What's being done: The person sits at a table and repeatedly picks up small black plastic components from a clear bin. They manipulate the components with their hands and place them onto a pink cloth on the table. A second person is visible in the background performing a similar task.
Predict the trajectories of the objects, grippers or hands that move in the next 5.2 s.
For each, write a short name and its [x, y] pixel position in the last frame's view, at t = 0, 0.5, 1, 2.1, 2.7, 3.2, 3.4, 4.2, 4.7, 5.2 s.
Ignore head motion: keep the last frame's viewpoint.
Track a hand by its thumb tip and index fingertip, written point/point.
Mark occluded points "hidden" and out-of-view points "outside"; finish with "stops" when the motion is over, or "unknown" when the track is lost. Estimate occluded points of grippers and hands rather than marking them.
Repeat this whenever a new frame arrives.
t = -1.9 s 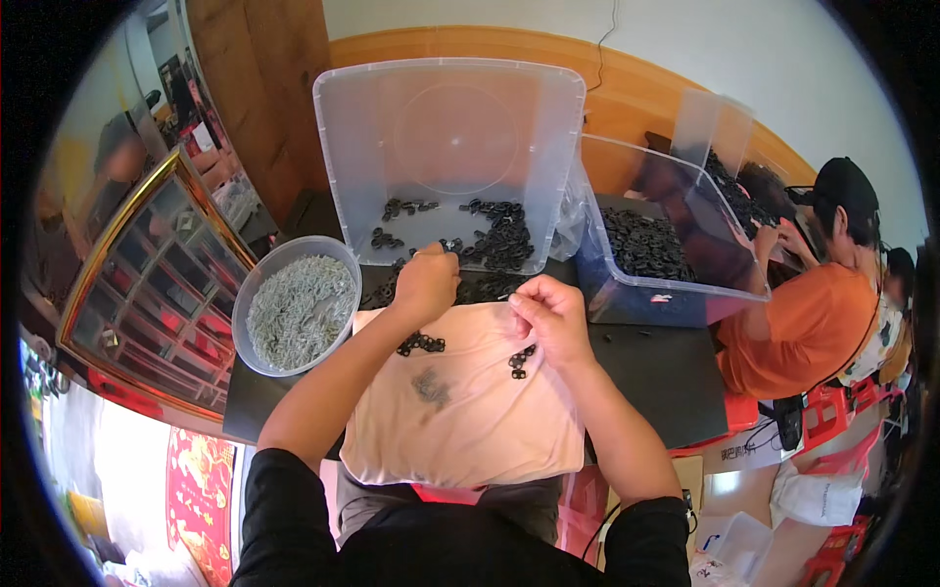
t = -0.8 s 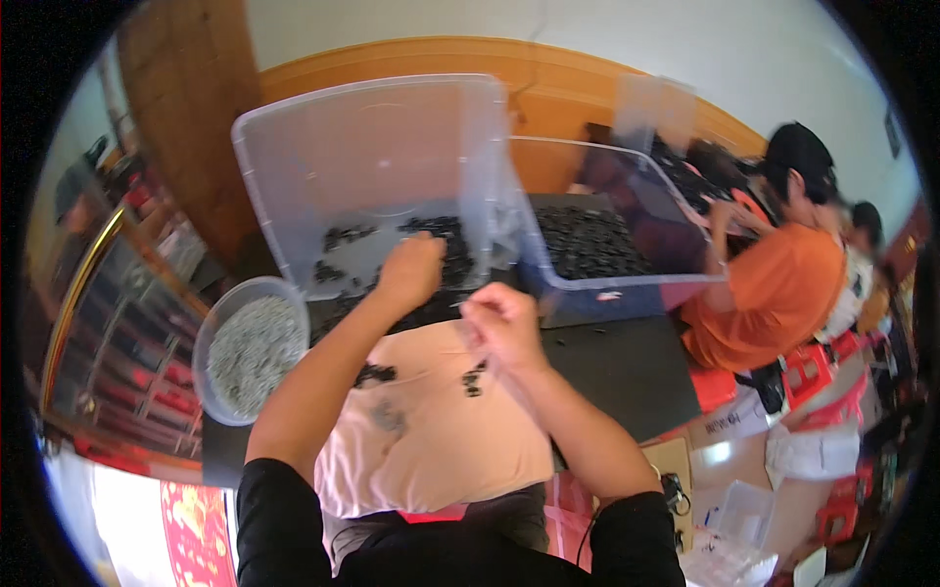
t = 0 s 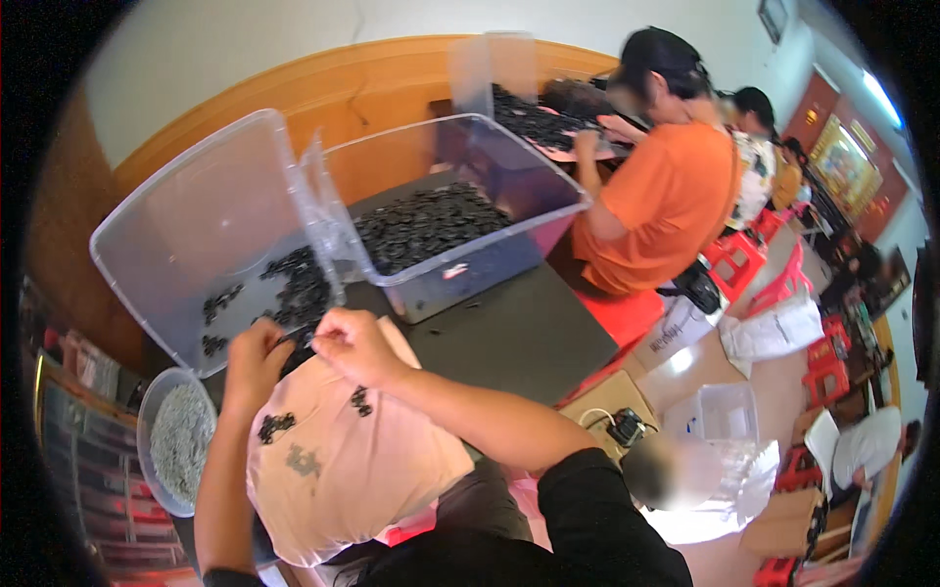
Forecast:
small black plastic plunger: [310, 336] [302, 353] [301, 375] [296, 394] [296, 399] [296, 404] [291, 384] hidden hidden hidden
black plastic cord lock shell: [285, 339] [269, 394] [286, 397] [297, 399] [294, 402] [294, 405] [287, 386] hidden hidden hidden
left hand: [285, 347]/[275, 343] [262, 397]/[267, 385] [279, 400]/[285, 391] [291, 405]/[293, 399] [292, 407]/[295, 404] [295, 406]/[298, 406] [284, 392]/[289, 384] [254, 386]/[262, 381] stops
right hand: [314, 339]/[322, 343] [307, 354]/[310, 351] [307, 379]/[308, 368] [308, 399]/[299, 391] [305, 410]/[294, 395] [306, 412]/[299, 407] [299, 390]/[287, 379] [374, 409]/[373, 402] [372, 399]/[372, 389] [377, 400]/[376, 390]

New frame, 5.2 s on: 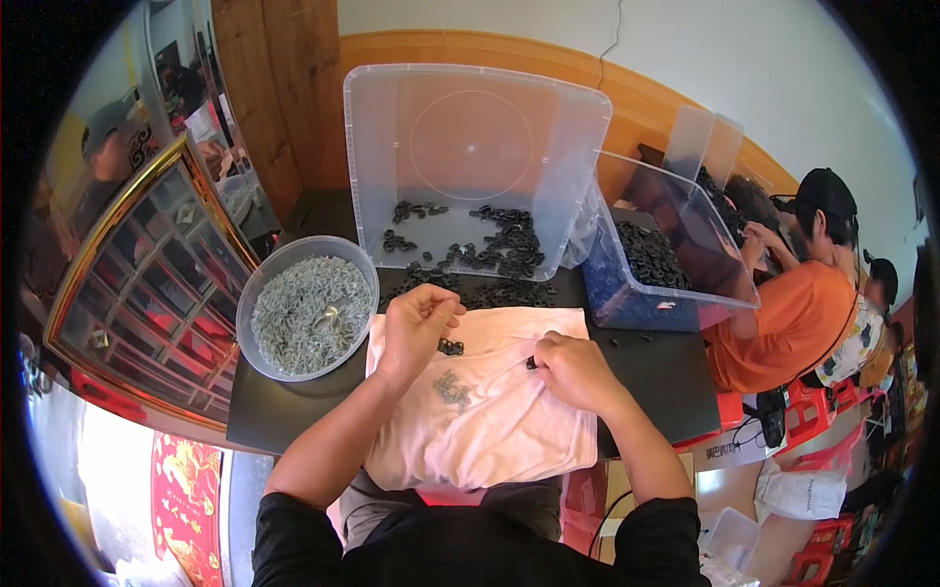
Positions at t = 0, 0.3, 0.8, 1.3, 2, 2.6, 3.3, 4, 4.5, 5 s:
small black plastic plunger: [532, 362] [534, 361] [528, 287] hidden hidden [499, 300] [494, 306] hidden hidden hidden
left hand: [452, 301]/[458, 301] [448, 297]/[454, 297] [458, 242]/[463, 233] [453, 248]/[445, 242] [492, 246]/[499, 247] [499, 291]/[497, 289] [478, 289]/[482, 288] [469, 283]/[472, 285] [608, 335]/[614, 326] [629, 347]/[629, 338]
right hand: [544, 371]/[548, 363] [546, 373]/[549, 366] [534, 293]/[535, 287] [503, 330]/[507, 320] [489, 339]/[489, 331] [501, 304]/[502, 307] [501, 309]/[500, 313] [495, 324]/[497, 329] [500, 315]/[498, 306] [494, 311]/[489, 300]

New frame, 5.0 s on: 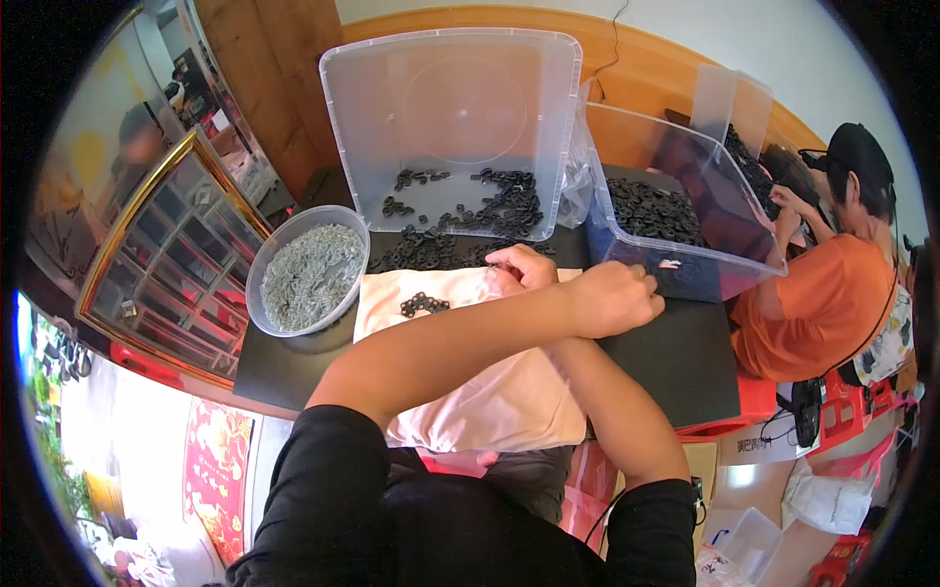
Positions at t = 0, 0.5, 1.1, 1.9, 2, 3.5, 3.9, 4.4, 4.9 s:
small black plastic plunger: hidden [499, 262] [502, 272] hidden hidden [495, 289] [489, 286] [486, 286] [482, 283]
left hand: [635, 313]/[636, 304] [464, 303]/[461, 300] [471, 297]/[468, 295] [477, 294]/[473, 293] [475, 294]/[472, 293] [481, 287]/[481, 289] stops
right hand: [494, 270]/[489, 260] [506, 267]/[500, 257] [508, 278]/[498, 265] [493, 302]/[493, 300] [493, 304]/[492, 301] [500, 291]/[498, 284] [497, 290]/[487, 278] stops

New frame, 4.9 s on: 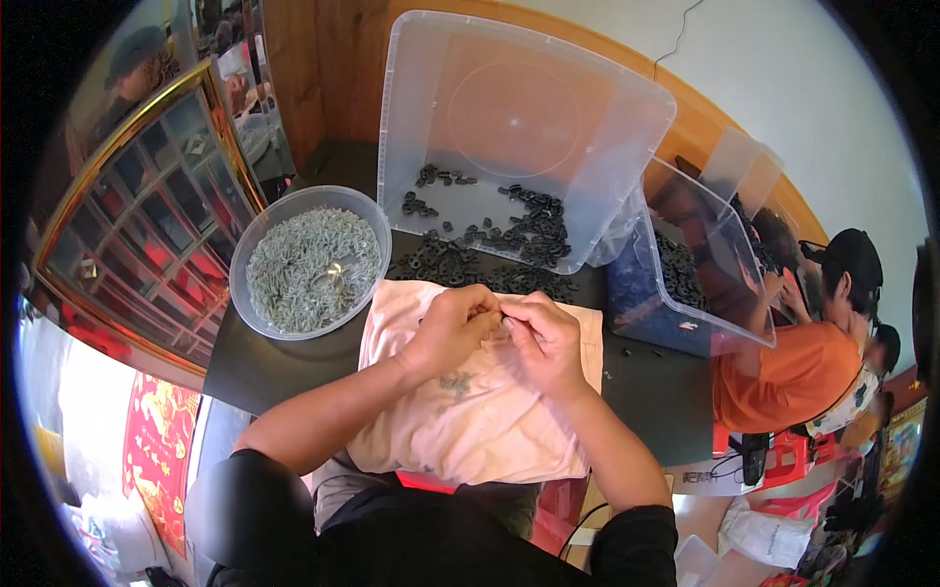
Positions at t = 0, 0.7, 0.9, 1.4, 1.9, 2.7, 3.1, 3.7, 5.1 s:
small black plastic plunger: [504, 314] [542, 279] [542, 280] [547, 280] [548, 279] [548, 281] [526, 309] [514, 315] [510, 331]
black plastic cord lock shell: hidden hidden hidden hidden [522, 329] [506, 318] [492, 316] [495, 315] [501, 327]
left hand: [496, 318]/[495, 318] [499, 230]/[491, 223] [502, 235]/[496, 228] [509, 239]/[510, 234] [488, 304]/[490, 301] [501, 320]/[506, 311] [483, 318]/[489, 307] [484, 320]/[489, 307] [493, 330]/[492, 319]
right hand: [514, 320]/[506, 307] [543, 287]/[542, 277] [542, 289]/[542, 279] [542, 288]/[544, 279] [549, 287]/[549, 277] [549, 290]/[547, 279] [530, 315]/[524, 304] [517, 322]/[517, 312] [512, 343]/[505, 320]

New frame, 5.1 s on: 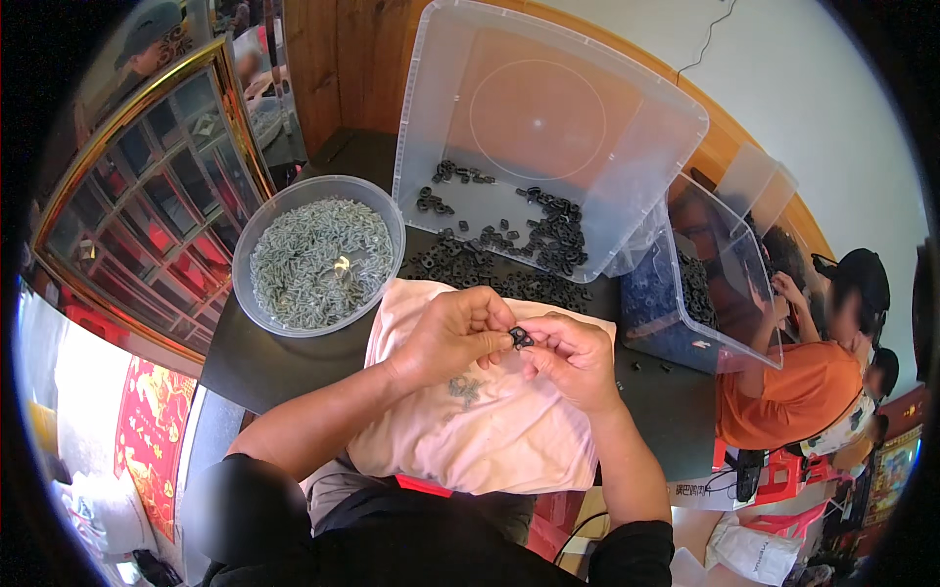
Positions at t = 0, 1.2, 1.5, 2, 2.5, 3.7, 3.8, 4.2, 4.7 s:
left hand: [508, 338]/[507, 326] [504, 350]/[504, 347] [510, 328]/[512, 323] [494, 294]/[493, 300] [487, 302]/[485, 301] [498, 318]/[495, 316] [498, 322]/[495, 318] [502, 322]/[495, 322] [493, 318]/[490, 315]
right hand: [527, 352]/[522, 328] [515, 355]/[521, 344] [528, 342]/[528, 325] [765, 303]/[786, 284] [640, 366]/[640, 360] [559, 276]/[561, 271] [555, 275]/[560, 269] [569, 267]/[570, 264] [575, 290]/[574, 288]

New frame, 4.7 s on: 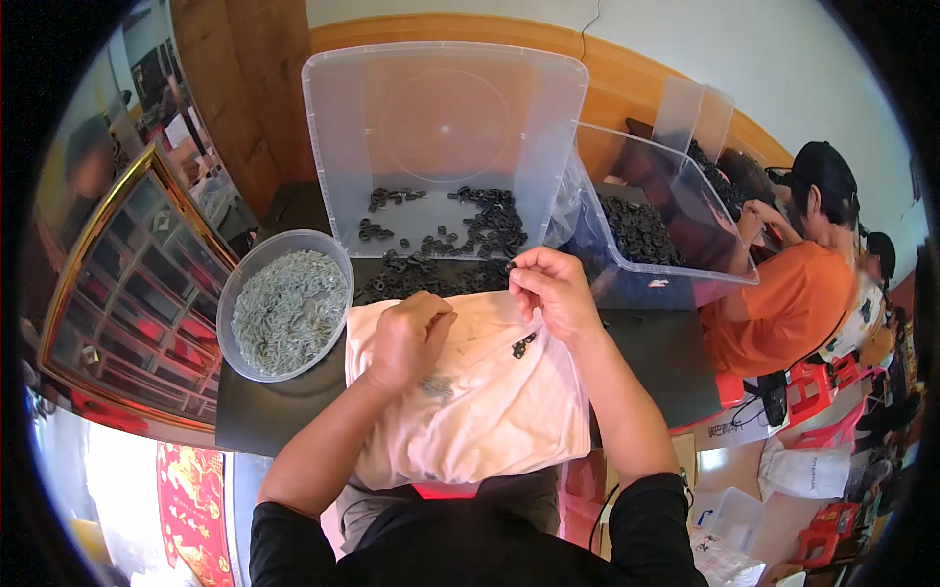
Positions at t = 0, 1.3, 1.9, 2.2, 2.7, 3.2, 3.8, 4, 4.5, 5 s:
small black plastic plunger: [511, 266] [483, 287] [458, 328] [462, 333] [458, 344] [455, 352] [455, 354] [452, 356] [453, 324] [462, 319]
left hand: [449, 318]/[446, 316] [459, 338]/[458, 336] [451, 322]/[456, 325] [454, 325]/[458, 332] [451, 335]/[451, 343] [448, 343]/[446, 352] [448, 348]/[446, 353] [447, 348]/[443, 352] [444, 326]/[444, 332] [445, 311]/[446, 322]
right hand: [516, 270]/[515, 269] [489, 291]/[489, 291] [476, 327]/[466, 321] [478, 336]/[467, 329] [474, 352]/[469, 344] [471, 355]/[466, 348] [467, 358]/[468, 351] [471, 365]/[468, 359] [480, 313]/[473, 301] [468, 320]/[473, 332]

